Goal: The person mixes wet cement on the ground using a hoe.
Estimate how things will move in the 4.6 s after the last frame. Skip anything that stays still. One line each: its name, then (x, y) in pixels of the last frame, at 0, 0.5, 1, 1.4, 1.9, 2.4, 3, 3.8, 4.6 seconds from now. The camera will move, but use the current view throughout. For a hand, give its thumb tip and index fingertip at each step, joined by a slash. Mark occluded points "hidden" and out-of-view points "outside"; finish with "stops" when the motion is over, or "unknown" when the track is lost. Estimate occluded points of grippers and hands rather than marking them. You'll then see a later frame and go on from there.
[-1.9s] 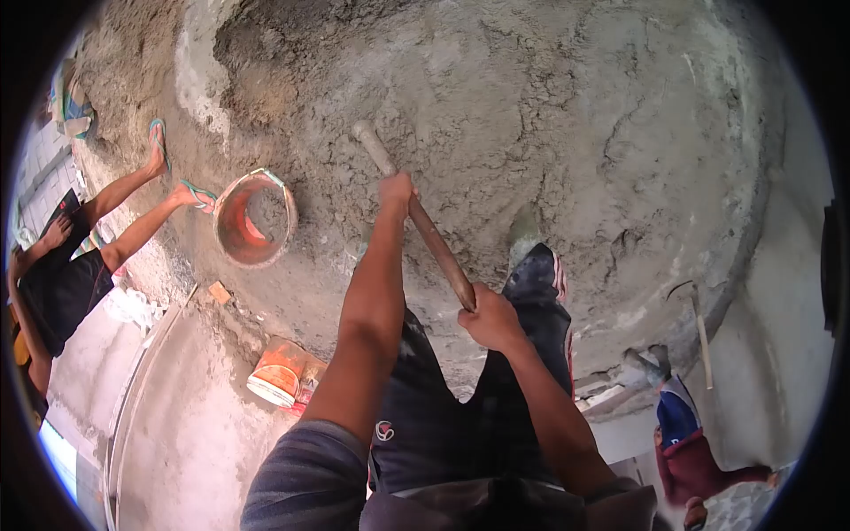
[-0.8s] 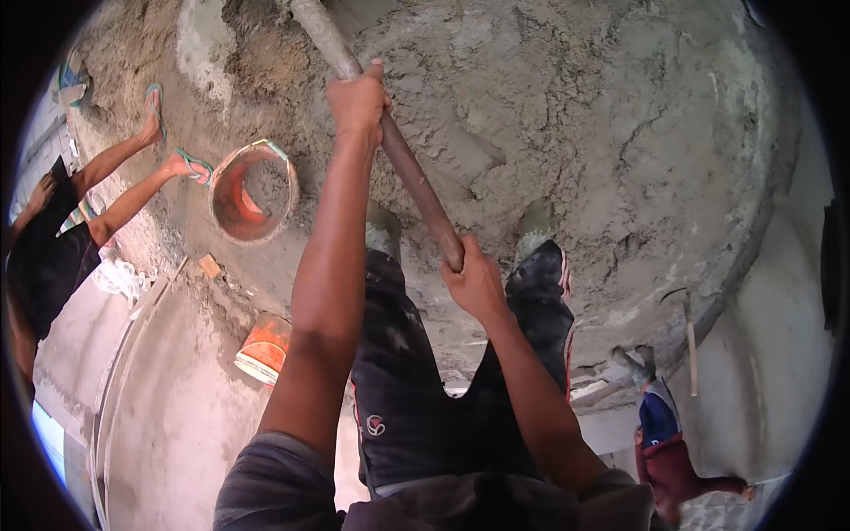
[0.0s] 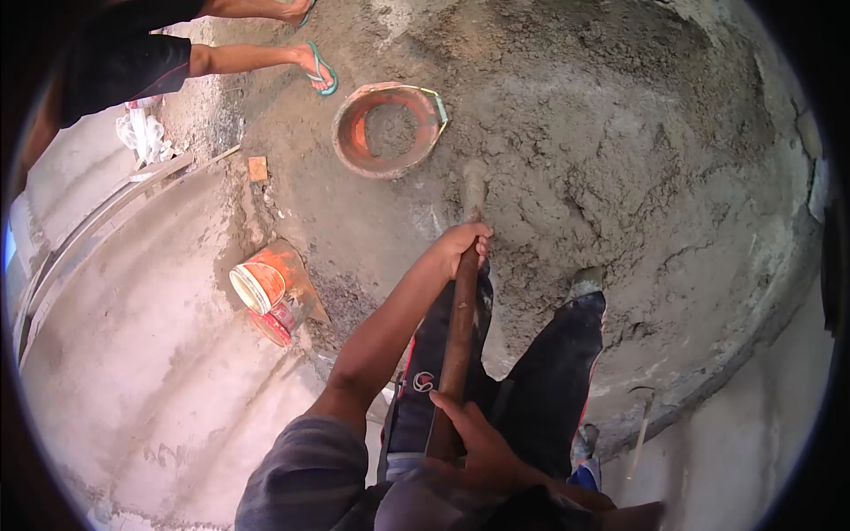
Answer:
wooden-handled hoe: (466, 272) (387, 193) (541, 139) (563, 280) (424, 234) (428, 210) (612, 214) (585, 184) (588, 183)
left hand: (490, 232)/(481, 234) (408, 178)/(401, 180) (550, 109)/(546, 112) (577, 250)/(574, 249) (436, 218)/(431, 223) (476, 216)/(467, 219) (475, 286)/(445, 266) (467, 276)/(446, 267) (464, 274)/(444, 265)
right hand: (423, 465)/(438, 395) (507, 270)/(501, 246) (559, 285)/(574, 257) (527, 378)/(562, 336) (527, 380)/(529, 340) (541, 325)/(546, 309) (635, 296)/(640, 292) (618, 233)/(626, 229) (623, 230)/(631, 227)

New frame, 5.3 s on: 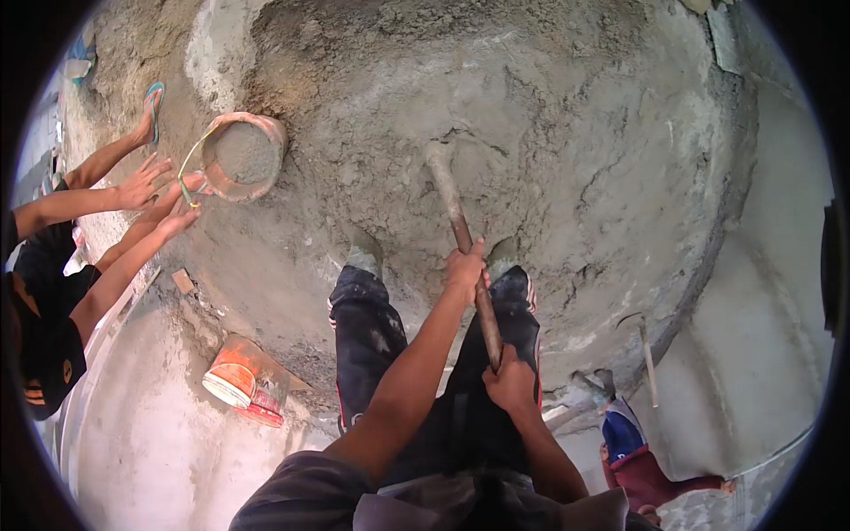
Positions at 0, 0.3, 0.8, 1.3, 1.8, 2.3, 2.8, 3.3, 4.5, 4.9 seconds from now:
wooden-handled hoe: (461, 232) (433, 181) (455, 261) (298, 322) (228, 283) (424, 224) (395, 219) (388, 214) (406, 203) (408, 201)
left hand: (481, 237)/(477, 252) (459, 186)/(447, 203) (461, 232)/(459, 242) (307, 264)/(312, 274) (252, 284)/(253, 281) (353, 333)/(325, 336) (346, 332)/(326, 338) (346, 328)/(324, 335) (351, 323)/(334, 331) (348, 324)/(331, 332)
right hand: (490, 368)/(502, 351) (466, 341)/(473, 321) (454, 367)/(467, 344) (337, 478)/(344, 414) (408, 300)/(403, 280) (462, 277)/(479, 265) (410, 240)/(424, 224) (411, 209)/(418, 203) (448, 184)/(454, 176) (447, 183)/(453, 176)

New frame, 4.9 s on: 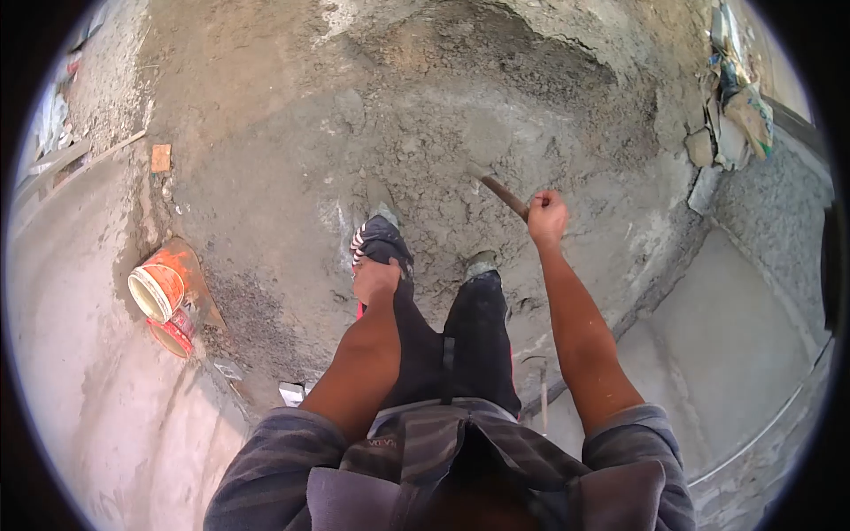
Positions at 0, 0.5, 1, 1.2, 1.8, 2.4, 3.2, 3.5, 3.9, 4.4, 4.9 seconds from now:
left hand: (391, 260)/(364, 263) (392, 260)/(365, 262) (405, 259)/(391, 262) (406, 258)/(391, 260) (402, 263)/(386, 266) (393, 263)/(366, 264) (389, 260)/(361, 262) (382, 250)/(354, 253) (366, 230)/(340, 230) (373, 228)/(347, 228) (360, 218)/(336, 216)
right hand: (537, 197)/(538, 195) (537, 199)/(538, 197) (537, 202)/(545, 192) (539, 202)/(548, 192) (538, 199)/(542, 192) (539, 197)/(541, 192) (540, 195)/(542, 190) (544, 198)/(545, 195) (535, 215)/(536, 211) (527, 224)/(529, 219) (527, 227)/(530, 225)

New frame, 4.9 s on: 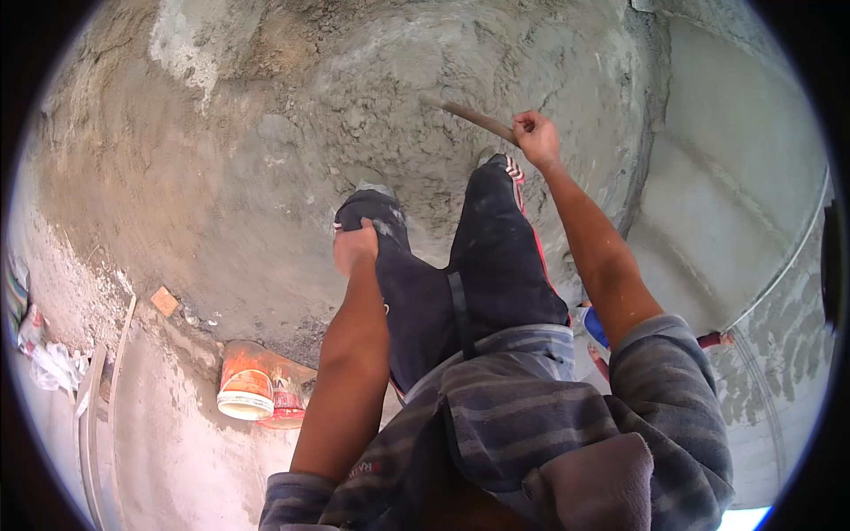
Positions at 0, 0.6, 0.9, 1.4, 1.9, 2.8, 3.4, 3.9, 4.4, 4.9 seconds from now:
wooden-handled hoe: (477, 118) (480, 117) (478, 117) (476, 116) (478, 113) (486, 98) (487, 144) (408, 84) (449, 161) (341, 96)
left hand: (364, 220)/(342, 233) (377, 227)/(355, 238) (368, 233)/(344, 243) (379, 243)/(354, 249) (386, 246)/(361, 252) (417, 234)/(391, 249) (482, 118)/(479, 133) (409, 53)/(406, 64) (455, 157)/(444, 163) (315, 69)/(298, 81)
right hand: (515, 123)/(516, 120) (520, 121)/(519, 117) (517, 129)/(517, 125) (512, 123)/(512, 118) (511, 120)/(511, 115) (505, 94)/(504, 91) (542, 203)/(544, 184) (473, 158)/(472, 145) (507, 254)/(511, 246) (418, 156)/(416, 148)

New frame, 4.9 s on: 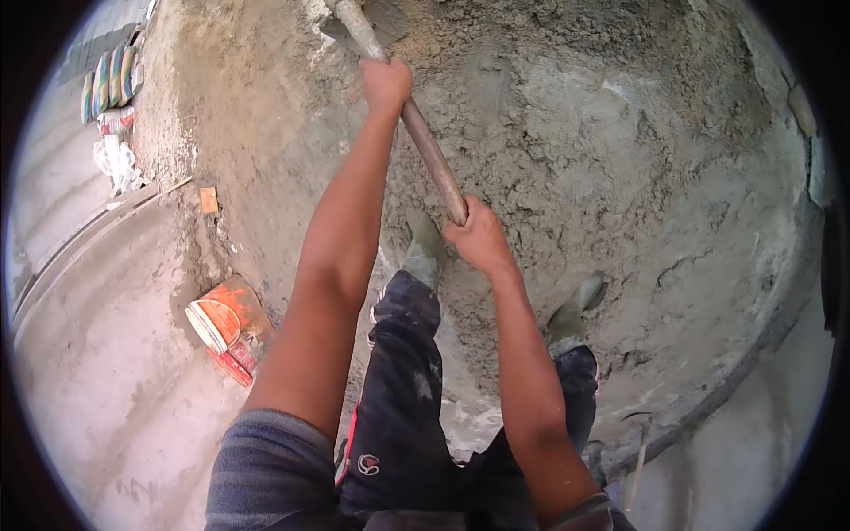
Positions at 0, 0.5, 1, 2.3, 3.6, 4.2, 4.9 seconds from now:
wooden-handled hoe: (401, 104) (503, 303) (357, 147) (566, 214) (643, 254) (590, 344) (640, 237)
left hand: (399, 61)/(379, 68) (519, 315)/(499, 300) (358, 117)/(331, 117) (570, 197)/(562, 198) (660, 305)/(654, 292) (597, 380)/(584, 372) (648, 231)/(634, 221)
right hand: (451, 234)/(460, 223) (496, 472)/(511, 464) (386, 234)/(400, 220) (555, 340)/(562, 329) (554, 412)/(567, 400) (496, 487)/(513, 477) (569, 345)/(569, 336)

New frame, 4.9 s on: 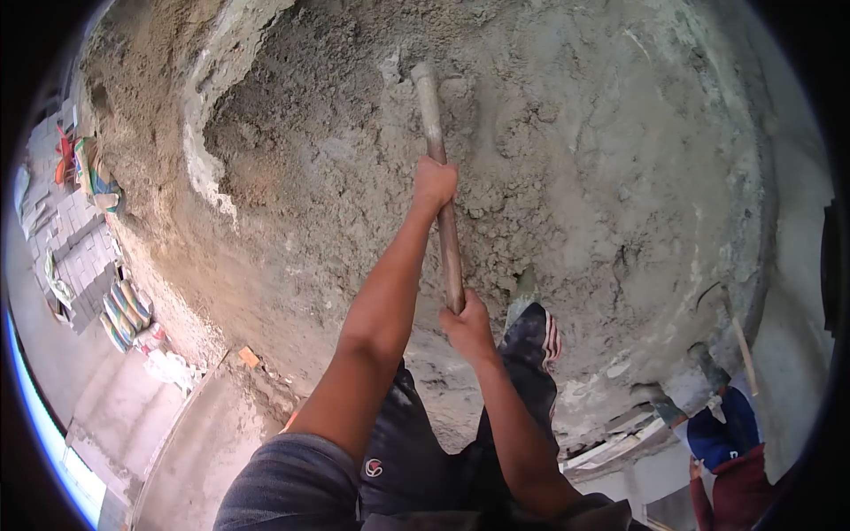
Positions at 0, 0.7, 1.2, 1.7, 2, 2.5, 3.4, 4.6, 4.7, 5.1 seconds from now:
wooden-handled hoe: (440, 179) (475, 77) (450, 320) (402, 192) (442, 331) (482, 372) (480, 321) (335, 365) (335, 364) (337, 358)
left hand: (451, 165)/(440, 169) (483, 41)/(474, 49) (478, 335)/(466, 339) (410, 165)/(404, 172) (469, 337)/(462, 340) (499, 362)/(506, 374) (357, 401)/(327, 401) (386, 412)/(382, 419) (387, 411)/(385, 418) (395, 420)/(392, 425)
right hand: (441, 310)/(450, 301) (476, 170)/(486, 154) (472, 480)/(488, 450) (410, 297)/(420, 276) (523, 456)/(528, 427) (595, 456)/(595, 433) (489, 384)/(490, 371) (353, 390)/(366, 381) (350, 389)/(364, 380) (347, 377)/(357, 366)

